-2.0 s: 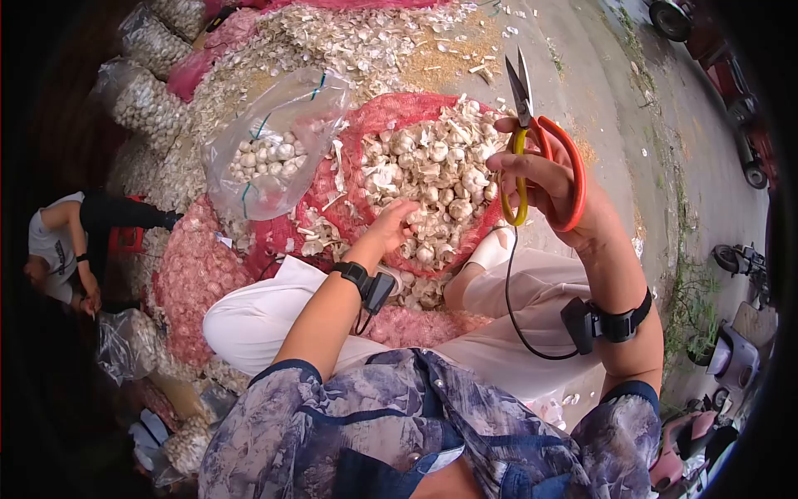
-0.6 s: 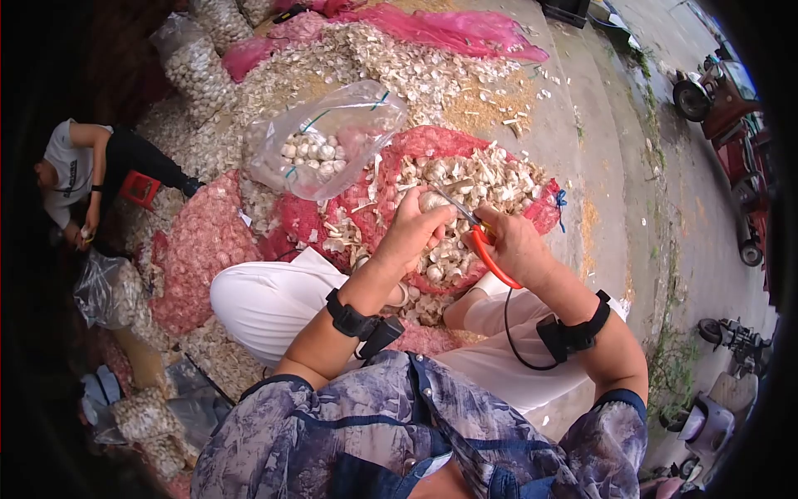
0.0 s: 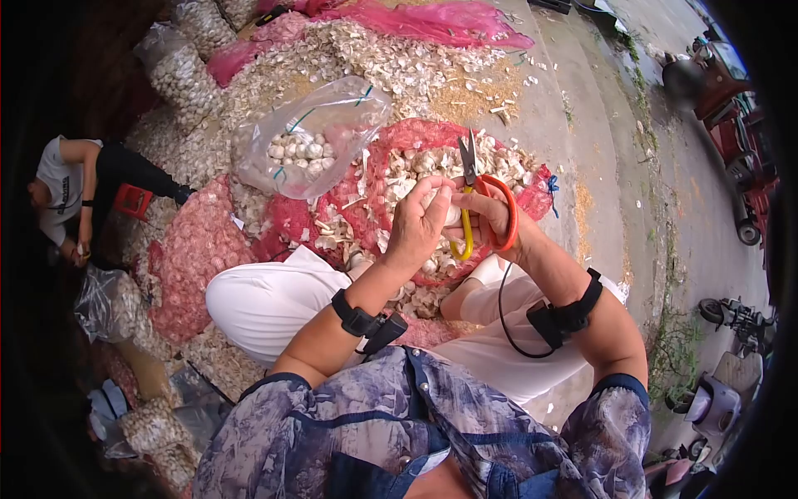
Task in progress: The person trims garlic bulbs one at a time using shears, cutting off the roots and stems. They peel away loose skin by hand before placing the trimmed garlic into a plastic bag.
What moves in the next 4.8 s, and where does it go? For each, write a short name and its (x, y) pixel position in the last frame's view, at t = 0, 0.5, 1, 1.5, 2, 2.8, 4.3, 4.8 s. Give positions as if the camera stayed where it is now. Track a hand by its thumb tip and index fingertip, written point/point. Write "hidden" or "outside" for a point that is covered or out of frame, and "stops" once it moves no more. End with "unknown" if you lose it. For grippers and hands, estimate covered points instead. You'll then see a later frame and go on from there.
shears with orange and yellow handles: (476, 192) (478, 184) (473, 186) (486, 186) (486, 181) (489, 181) (496, 191) (512, 177)
garlic bulb: (444, 207) (435, 197) (439, 209) (442, 186) (451, 180) (451, 182) (409, 189) hidden
left hand: (446, 190)/(452, 190) (453, 193)/(442, 184) (418, 172)/(425, 171) (447, 184)/(438, 176) (446, 175)/(441, 176) (430, 175)/(434, 171) (385, 167)/(419, 176) (429, 192)/(433, 191)
right hand: (452, 197)/(445, 189) (451, 213)/(455, 180) (453, 225)/(447, 185) (458, 187)/(460, 173) (466, 171)/(449, 176) (467, 179)/(451, 183) (478, 191)/(477, 183) (495, 178)/(489, 171)

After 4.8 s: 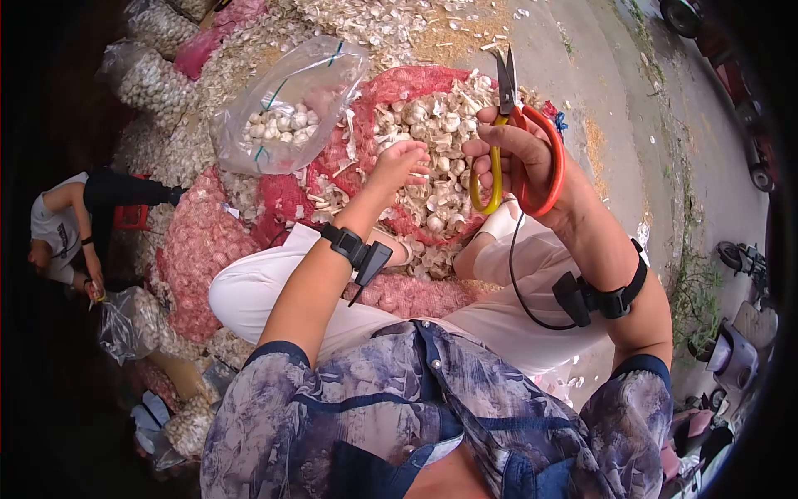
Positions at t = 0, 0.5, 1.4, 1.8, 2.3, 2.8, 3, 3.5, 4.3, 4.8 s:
shears with orange and yellow handles: (512, 127) (547, 101) (475, 162) (466, 168) (464, 171) (465, 168) (462, 165) (456, 178) (465, 159) (468, 165)
left hand: (421, 148)/(426, 145) (469, 197)/(488, 178) (365, 131)/(422, 146) (364, 125)/(431, 145) (353, 126)/(411, 141) (356, 121)/(416, 146) (349, 118)/(407, 140) (365, 114)/(422, 151) (374, 116)/(426, 158) (361, 114)/(410, 140)
right hand: (490, 130)/(483, 120) (530, 97)/(519, 90) (472, 170)/(467, 140) (470, 182)/(461, 152) (466, 191)/(466, 169) (463, 186)/(463, 154) (461, 186)/(460, 154) (465, 190)/(446, 162) (473, 176)/(455, 148) (469, 181)/(471, 155)

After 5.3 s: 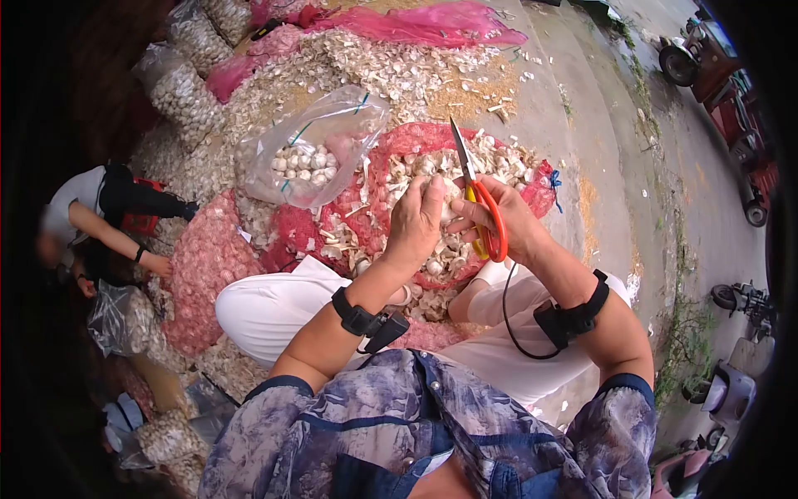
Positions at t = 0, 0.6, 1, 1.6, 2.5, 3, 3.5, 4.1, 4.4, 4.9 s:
shears with orange and yellow handles: (475, 191) (473, 191) (475, 192) (483, 183) (485, 181) (483, 184) (486, 181) (472, 196) (468, 201) (494, 177)
garlic bulb: (444, 200) (442, 209) (447, 213) (446, 210) (451, 201) (449, 208) (446, 210) (456, 209) (452, 214) (463, 195)
left hand: (438, 180)/(433, 186) (418, 179)/(435, 200) (435, 183)/(451, 195) (454, 185)/(436, 185) (412, 183)/(436, 195) (463, 202)/(451, 202) (428, 180)/(444, 201) (457, 200)/(443, 202) (440, 193)/(444, 201) (433, 213)/(426, 201)
right hand: (455, 201)/(456, 191) (453, 209)/(447, 189) (453, 211)/(453, 192) (457, 205)/(458, 179) (473, 218)/(455, 169) (460, 210)/(459, 168) (462, 200)/(459, 170) (452, 232)/(455, 159) (453, 232)/(453, 162) (463, 198)/(474, 157)

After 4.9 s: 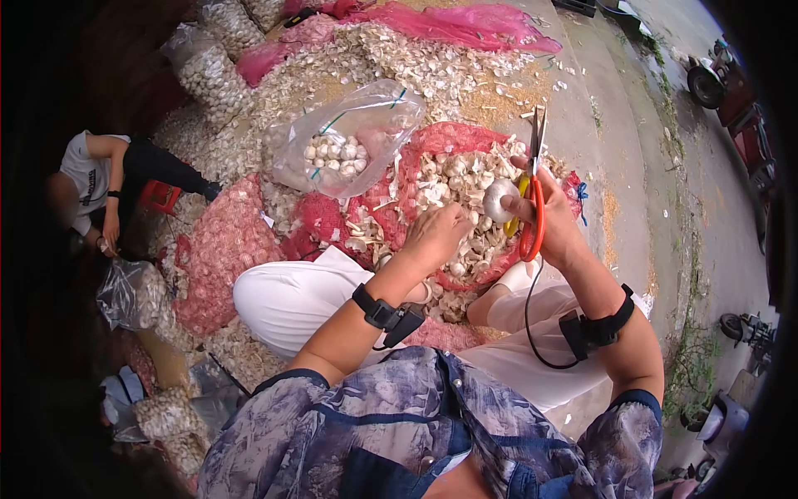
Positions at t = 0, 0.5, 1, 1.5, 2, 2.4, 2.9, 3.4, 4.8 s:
shears with orange and yellow handles: (532, 185) (531, 187) (558, 173) (553, 171) (527, 195) (502, 218) (507, 220) (500, 227) (502, 213)
garlic bulb: (501, 200) (421, 190) hidden hidden hidden hidden hidden hidden hidden
garlic bulb: hidden hidden hidden hidden (464, 202) (441, 195) (460, 204) (457, 209) (475, 222)
left hand: (467, 214)/(460, 202) (410, 169)/(427, 176) (453, 244)/(455, 230) (450, 279)/(461, 266) (454, 189)/(471, 190) (426, 173)/(457, 190) (443, 182)/(479, 205) (438, 177)/(468, 202) (458, 191)/(475, 208)
right hand: (502, 202)/(514, 162) (505, 203)/(515, 171) (539, 172)/(536, 158) (538, 172)/(531, 163) (512, 211)/(516, 182) (507, 235)/(497, 204) (508, 236)/(504, 208) (493, 239)/(502, 231) (482, 227)/(487, 218)

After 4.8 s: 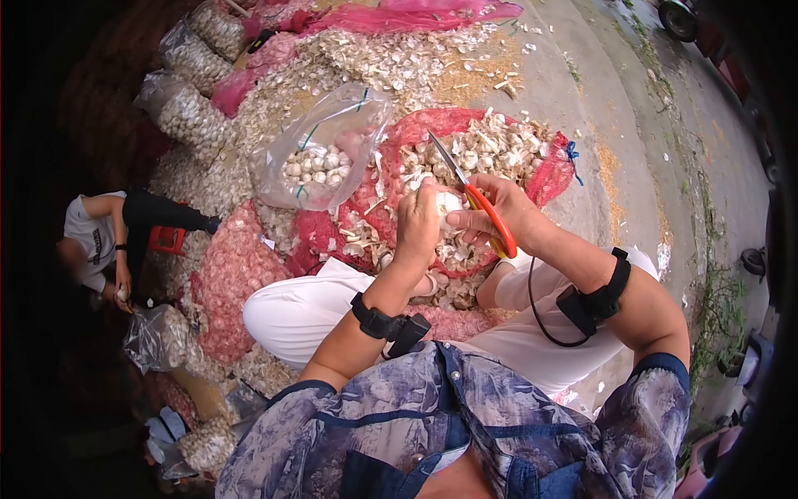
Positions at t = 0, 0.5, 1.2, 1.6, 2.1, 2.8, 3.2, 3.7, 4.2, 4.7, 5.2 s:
shears with orange and yellow handles: (471, 193) (476, 182) (480, 177) (483, 171) (478, 174) (483, 168) (487, 167) (481, 166) (484, 174) (482, 174) (487, 169)
garlic bulb: (446, 208) (449, 213) (449, 215) (450, 212) (446, 210) (450, 205) (451, 200) (447, 201) (465, 219) (469, 216) (464, 206)
left hand: (423, 181)/(447, 194) (424, 176)/(434, 192) (426, 185)/(439, 203) (423, 182)/(451, 199) (420, 179)/(434, 202) (444, 191)/(440, 199) (431, 185)/(437, 194) (428, 186)/(431, 195) (464, 231)/(460, 212) (453, 213)/(452, 205) (453, 213)/(451, 194)
right hand: (451, 213)/(458, 201) (458, 210)/(457, 191) (461, 209)/(457, 179) (457, 201)/(458, 175) (454, 213)/(452, 165) (457, 216)/(455, 161) (464, 206)/(454, 160) (461, 209)/(452, 159) (479, 206)/(455, 179) (481, 213)/(456, 174) (473, 210)/(460, 166)

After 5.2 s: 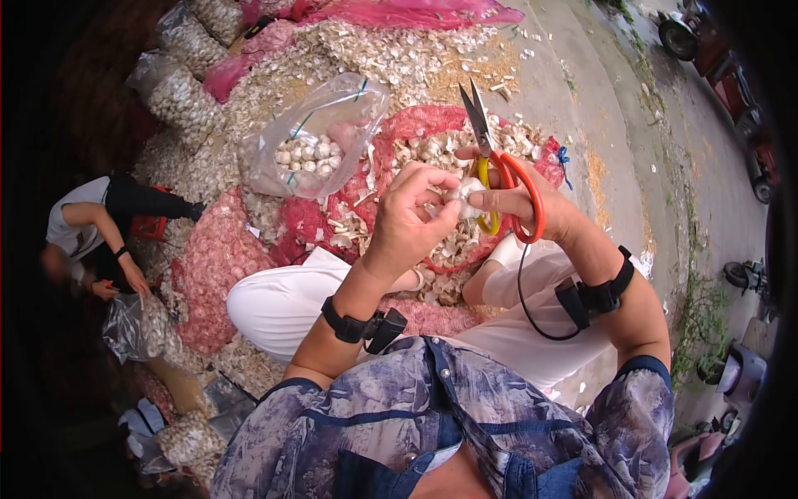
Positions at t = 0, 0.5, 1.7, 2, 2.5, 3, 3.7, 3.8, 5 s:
shears with orange and yellow handles: (491, 163) (484, 173) (472, 170) (468, 164) (461, 162) (460, 177) (462, 192) (461, 193) (482, 187)
garlic bulb: (466, 198) (461, 205) (442, 192) (437, 183) (430, 183) (437, 195) (442, 203) (437, 205) (455, 194)
left hand: (455, 204)/(455, 185) (447, 201)/(447, 193) (429, 191)/(429, 194) (420, 182)/(423, 184) (399, 175)/(398, 176) (423, 204)/(422, 191) (423, 202)/(419, 194) (411, 190)/(406, 186) (445, 199)/(438, 173)
right hand: (477, 202)/(463, 159) (469, 208)/(456, 168) (446, 214)/(440, 169) (446, 188)/(441, 165) (436, 193)/(437, 163) (445, 212)/(438, 177) (457, 220)/(442, 187) (456, 225)/(441, 191) (470, 183)/(454, 203)

